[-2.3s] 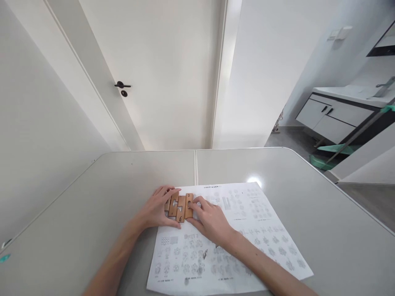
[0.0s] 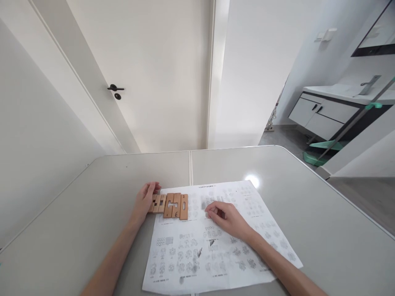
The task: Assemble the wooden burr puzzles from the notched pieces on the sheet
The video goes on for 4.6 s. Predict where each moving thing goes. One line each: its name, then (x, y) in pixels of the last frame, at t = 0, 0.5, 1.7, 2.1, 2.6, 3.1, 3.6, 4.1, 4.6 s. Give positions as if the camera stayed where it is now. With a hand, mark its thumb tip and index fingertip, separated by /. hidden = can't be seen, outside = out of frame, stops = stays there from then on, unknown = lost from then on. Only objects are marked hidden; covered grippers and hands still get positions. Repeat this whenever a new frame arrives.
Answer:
dark wooden notched slat: (169, 206) (169, 206) (202, 203) (232, 212) (230, 208) (232, 207) (230, 208) stops
dark wooden notched slat: (176, 206) (176, 206) (209, 204) (239, 216) (242, 216) (241, 217) (241, 212) (241, 218) (235, 219)
dark wooden slat with closed slot: (184, 207) (184, 207) (218, 207) (251, 217) (254, 219) (255, 229) (260, 231) (259, 233) (259, 222)
left hand: (155, 182)/(159, 186) (166, 191)/(167, 190) (206, 219)/(213, 201) (236, 233)/(245, 211) (223, 216)/(235, 198) (237, 217)/(234, 215) (238, 216)/(242, 212) (237, 221)/(234, 231) (231, 223)/(232, 233)
right hand: (210, 212)/(206, 216) (221, 223)/(218, 228) (268, 254)/(262, 253) (269, 248)/(262, 248) (255, 235)/(253, 225) (253, 240)/(255, 234) (259, 236)/(260, 238) (258, 235)/(256, 231) (267, 235)/(257, 227)

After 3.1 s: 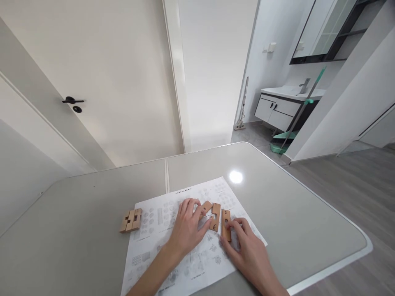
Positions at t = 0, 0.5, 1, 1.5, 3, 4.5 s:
dark wooden notched slat: (215, 217) (215, 212) (213, 217) (207, 220) (210, 231) (210, 232)
dark wooden slat with closed slot: (226, 225) (230, 226) (229, 228) (227, 218) (215, 219) (214, 218)
left hand: (210, 218)/(206, 216) (211, 217)/(214, 212) (208, 222)/(207, 232) (201, 225)/(204, 235) (207, 234)/(212, 246) (207, 233)/(213, 243)
right hand: (226, 236)/(228, 231) (231, 232)/(232, 232) (229, 231)/(229, 227) (234, 229)/(228, 223) (230, 239)/(220, 219) (228, 241)/(219, 219)

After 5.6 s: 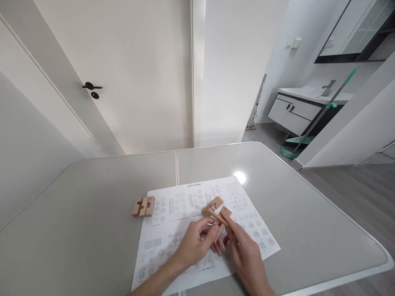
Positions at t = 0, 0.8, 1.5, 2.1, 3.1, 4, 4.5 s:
dark wooden notched slat: (212, 206) (212, 206) (215, 203) (215, 206) (218, 214) (209, 220) (208, 219)
dark wooden notched slat: (220, 219) (220, 219) (199, 203) (198, 207) (210, 222) (209, 220) (208, 217)
dark wooden slat with closed slot: (218, 218) (217, 218) (201, 203) (201, 208) (209, 229) (205, 227) (206, 222)
left hand: (221, 228)/(226, 233) (221, 228)/(224, 232) (197, 205)/(198, 211) (194, 201)/(197, 211) (205, 214)/(204, 225) (201, 210)/(204, 219) (204, 217)/(203, 201)
right hand: (233, 235)/(224, 215) (232, 235)/(222, 215) (221, 210)/(213, 199) (218, 207)/(218, 210) (219, 202)/(217, 209) (211, 208)/(210, 213) (211, 206)/(209, 211)

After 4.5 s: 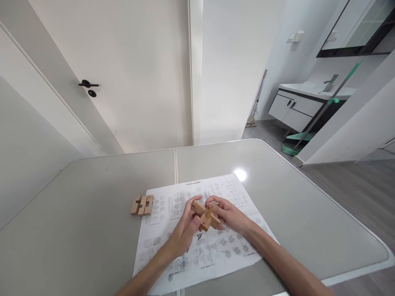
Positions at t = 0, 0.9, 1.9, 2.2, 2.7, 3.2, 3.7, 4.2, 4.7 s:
dark wooden notched slat: (207, 218) (203, 210) (233, 177) stops
dark wooden notched slat: (206, 215) (203, 210) (233, 177) stops
dark wooden slat with closed slot: (204, 221) (203, 212) (233, 178) stops
pale wooden notched block: (135, 206) (135, 206) (135, 206) (135, 206) (135, 206) (137, 209) (144, 207) (167, 211) (191, 215)
pale wooden notched block: (142, 205) (142, 205) (142, 205) (142, 205) (142, 205) (142, 206) (148, 205) (200, 218) (201, 217)
pale wooden notched block: (149, 205) (149, 205) (149, 205) (149, 205) (149, 205) (148, 206) (154, 204) (207, 218) (207, 214)
left hand: (202, 216)/(202, 199) (203, 212)/(204, 197) (198, 207)/(200, 205) (200, 208)/(202, 209) (185, 208)/(189, 207) (151, 215)/(148, 194) (160, 211)/(156, 199) (217, 238)/(207, 212) (201, 236)/(195, 207)
right hand: (209, 204)/(208, 209) (212, 203)/(209, 207) (235, 180)/(234, 180) (223, 187)/(220, 189) (214, 196)/(214, 200) (212, 198)/(212, 202) (211, 199)/(211, 203) (211, 199)/(211, 202) (207, 231)/(203, 205)

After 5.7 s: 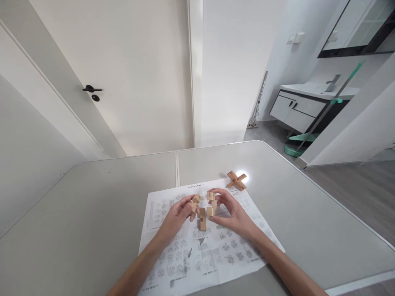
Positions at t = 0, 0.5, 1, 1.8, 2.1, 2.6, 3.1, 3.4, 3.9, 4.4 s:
pale wooden notched block: (194, 203) (197, 206) (200, 211) (202, 213) (203, 214) (202, 214) (203, 210) (189, 198) (191, 203) (193, 205)
pale wooden notched block: (202, 220) (202, 220) (202, 220) (202, 220) (202, 220) (202, 220) (202, 220) (197, 201) (195, 214) (201, 215)
pale wooden notched block: (211, 204) (210, 207) (207, 213) (208, 211) (208, 211) (207, 209) (210, 207) (203, 217) (208, 211) (201, 205)
left hand: (191, 202)/(199, 197) (194, 201)/(201, 213) (199, 206)/(198, 222) (207, 215)/(202, 225) (208, 215)/(202, 226) (209, 216)/(204, 226) (207, 212)/(200, 223) (190, 198)/(194, 207) (191, 202)/(193, 217) (196, 205)/(193, 219)
right hand: (211, 216)/(210, 194) (211, 218)/(209, 195) (207, 223)/(203, 202) (208, 221)/(202, 206) (209, 221)/(203, 205) (208, 218)/(203, 205) (207, 216)/(206, 199) (202, 229)/(205, 197) (207, 220)/(206, 201) (210, 216)/(201, 204)

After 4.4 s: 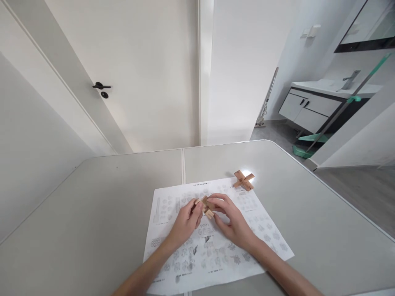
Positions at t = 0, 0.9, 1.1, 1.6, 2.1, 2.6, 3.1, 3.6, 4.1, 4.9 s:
pale wooden notched block: (199, 203) (203, 208) (203, 208) (206, 206) (206, 206) (207, 207) (204, 207) (205, 212) (204, 212) (230, 182)
pale wooden notched block: (209, 213) (211, 215) (211, 215) (209, 215) (210, 215) (212, 216) (209, 214) (208, 214) (207, 214) (230, 183)
pale wooden notched block: (207, 203) (210, 205) (210, 205) (211, 208) (212, 209) (212, 210) (209, 207) (209, 212) (208, 211) (231, 182)
left hand: (202, 203)/(199, 216) (203, 206)/(208, 211) (204, 205)/(209, 210) (202, 206)/(204, 202) (214, 223)/(210, 201) (217, 227)/(210, 203) (216, 224)/(207, 202) (209, 222)/(208, 202) (208, 224)/(209, 199) (204, 213)/(208, 205)
right hand: (216, 215)/(208, 202) (217, 206)/(215, 207) (218, 207)/(215, 205) (216, 210)/(217, 192) (217, 210)/(216, 195) (217, 211)/(215, 196) (218, 206)/(211, 201) (216, 206)/(212, 211) (214, 206)/(215, 215) (222, 196)/(223, 196)

